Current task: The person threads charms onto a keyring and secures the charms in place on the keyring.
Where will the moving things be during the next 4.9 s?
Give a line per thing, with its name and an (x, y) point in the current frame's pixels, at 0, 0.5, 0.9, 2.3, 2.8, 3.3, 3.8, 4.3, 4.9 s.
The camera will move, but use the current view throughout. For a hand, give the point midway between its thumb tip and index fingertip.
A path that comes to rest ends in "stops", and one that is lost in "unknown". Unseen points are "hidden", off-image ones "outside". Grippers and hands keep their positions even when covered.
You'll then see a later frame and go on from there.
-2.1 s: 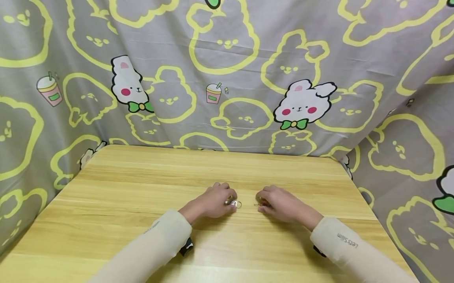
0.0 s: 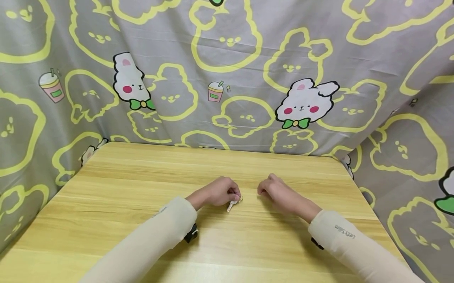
silver key on a keyring: (234, 202) (236, 195) (236, 187) (241, 179) stops
small blue charm with gold clasp: hidden (251, 188) (251, 181) stops
left hand: (239, 200) (241, 190) (241, 182) (244, 172) stops
right hand: (261, 195) (252, 187) (251, 179) (250, 169) (249, 170) stops

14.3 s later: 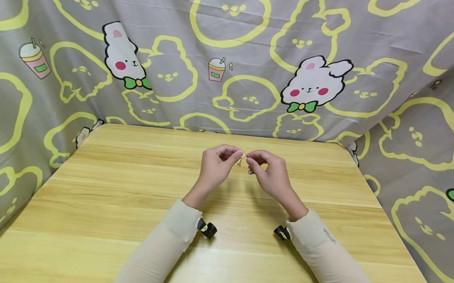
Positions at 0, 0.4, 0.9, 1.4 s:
silver key on a keyring: (240, 161) (241, 172) (244, 189) (248, 191)
small blue charm with gold clasp: (250, 170) (254, 182) (259, 197) (260, 200)
left hand: (243, 153) (242, 167) (244, 186) (251, 190)
right hand: (247, 159) (247, 174) (252, 192) (256, 194)

